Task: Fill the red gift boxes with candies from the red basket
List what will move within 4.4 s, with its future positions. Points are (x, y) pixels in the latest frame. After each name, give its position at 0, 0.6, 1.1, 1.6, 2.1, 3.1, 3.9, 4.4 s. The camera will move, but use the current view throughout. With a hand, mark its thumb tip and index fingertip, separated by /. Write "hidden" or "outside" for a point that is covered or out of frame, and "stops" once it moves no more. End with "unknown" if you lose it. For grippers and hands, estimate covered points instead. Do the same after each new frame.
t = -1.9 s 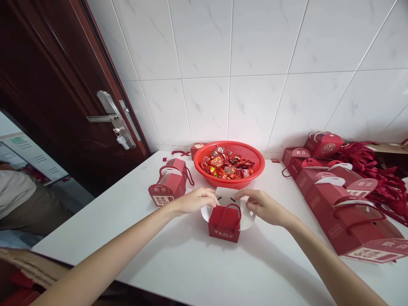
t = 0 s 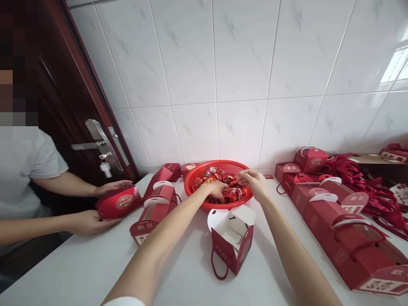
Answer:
handful of red-wrapped candies: hidden (220, 179) (222, 180) (230, 178) (240, 173) stops
left hand: (224, 204)/(231, 189) (229, 190)/(227, 171) (225, 187)/(227, 170) (225, 182)/(222, 164) (225, 201)/(231, 195) (224, 181)/(224, 175) (224, 169)/(222, 170) (220, 168)/(225, 170)
right hand: (238, 172)/(240, 176) (226, 186)/(230, 182) (227, 177)/(228, 182) (229, 184)/(230, 177) (237, 169)/(239, 170) stops

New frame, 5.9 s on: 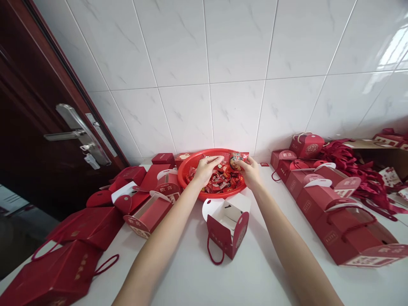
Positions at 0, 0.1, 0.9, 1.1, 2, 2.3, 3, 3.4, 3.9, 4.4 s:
red gift box with cord handles and round gold emblem: (228, 229) (228, 229) (227, 235) (227, 237) (224, 240) (225, 237) (228, 242) (232, 240) (233, 234) (234, 247)
handful of red-wrapped candies: (238, 160) (240, 160) (222, 202) (225, 229) (222, 237) hidden hidden hidden hidden hidden
left hand: (227, 159)/(226, 159) (230, 166)/(230, 168) (205, 241)/(209, 211) (203, 243)/(212, 210) (208, 251)/(211, 222) (215, 228)/(217, 210) (224, 234)/(221, 227) (229, 241)/(230, 231) (225, 231)/(235, 218) (231, 227)/(237, 198)
right hand: (234, 161)/(237, 157) (236, 160)/(239, 157) (219, 207)/(225, 201) (226, 228)/(215, 211) (235, 255)/(234, 243) (240, 234)/(247, 228) (240, 241)/(239, 227) (249, 222)/(243, 211) (249, 221)/(253, 226) (258, 210)/(259, 199)

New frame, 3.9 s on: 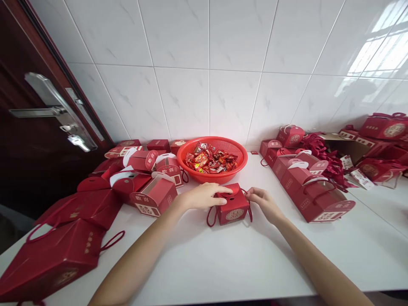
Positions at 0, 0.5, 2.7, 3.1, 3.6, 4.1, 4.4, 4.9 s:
red gift box with cord handles and round gold emblem: (232, 205) (238, 207) hidden hidden (336, 182) stops
red gift box with white double-happiness label: (154, 196) (154, 196) (154, 196) (156, 199) (157, 198) (197, 204) (217, 211) (218, 209)
left hand: (227, 201)/(234, 192) (235, 194)/(238, 173) (220, 173)/(219, 169) (159, 181)/(159, 177) (156, 190)/(154, 180) (182, 186)/(191, 184) (197, 192)/(211, 188) (200, 199)/(214, 187)
right hand: (246, 194)/(248, 198) (258, 179)/(257, 172) unknown

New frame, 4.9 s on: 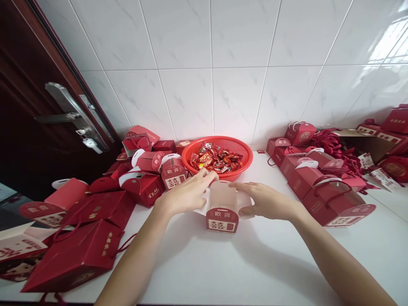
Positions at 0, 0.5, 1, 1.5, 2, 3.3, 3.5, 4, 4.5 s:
handful of red and silver wrapped candies: hidden hidden hidden hidden hidden hidden hidden (222, 155) (229, 150)
left hand: (203, 200)/(217, 187) (219, 234)/(221, 186) (222, 227)/(215, 184) (210, 168)/(211, 158) (218, 180)/(225, 167) (225, 146)/(225, 143) (224, 143)/(224, 145) (224, 148)/(227, 149) (216, 156)/(225, 148)
right hand: (241, 210)/(228, 186) (239, 221)/(229, 182) (237, 205)/(229, 182) (239, 147)/(234, 153) (226, 143)/(227, 148) (224, 155)/(223, 149) (222, 154)/(223, 151) (219, 154)/(221, 154) (227, 149)/(229, 146)

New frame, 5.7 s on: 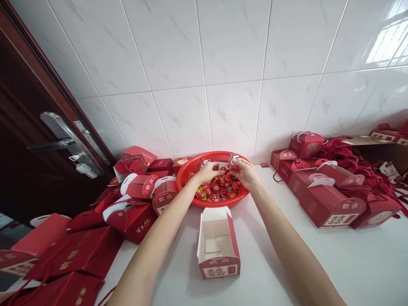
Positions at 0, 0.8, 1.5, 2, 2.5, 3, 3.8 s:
handful of red and silver wrapped candies: (235, 163) (236, 163) (238, 163) (238, 163) (239, 162) (239, 162) (210, 206)
left hand: (229, 173)/(228, 171) (223, 195)/(229, 191) (222, 191)/(230, 180) (220, 178)/(227, 177) (224, 167)/(226, 161) (216, 187)/(223, 182) (201, 221)/(201, 224)
right hand: (232, 160)/(236, 163) (236, 158)/(239, 162) (235, 160)/(237, 161) (234, 161)/(236, 161) (235, 158)/(239, 159) (237, 158)/(239, 159) (209, 206)/(214, 207)

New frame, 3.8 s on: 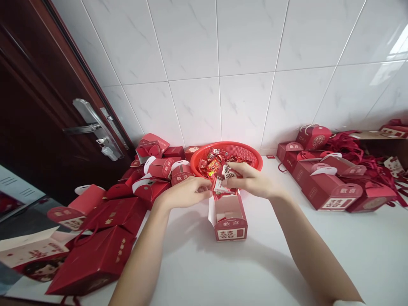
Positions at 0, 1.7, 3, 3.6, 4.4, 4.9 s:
red gift box with white double-happiness label: (229, 218) (232, 218) (235, 221) (244, 221) (293, 211) (396, 225)
handful of red and silver wrapped candies: (226, 178) (226, 218) hidden hidden hidden hidden
right hand: (224, 178)/(229, 180) (231, 203)/(225, 197) (246, 219)/(244, 213) (249, 210)/(249, 204) (291, 215)/(293, 196) (396, 216)/(407, 212)

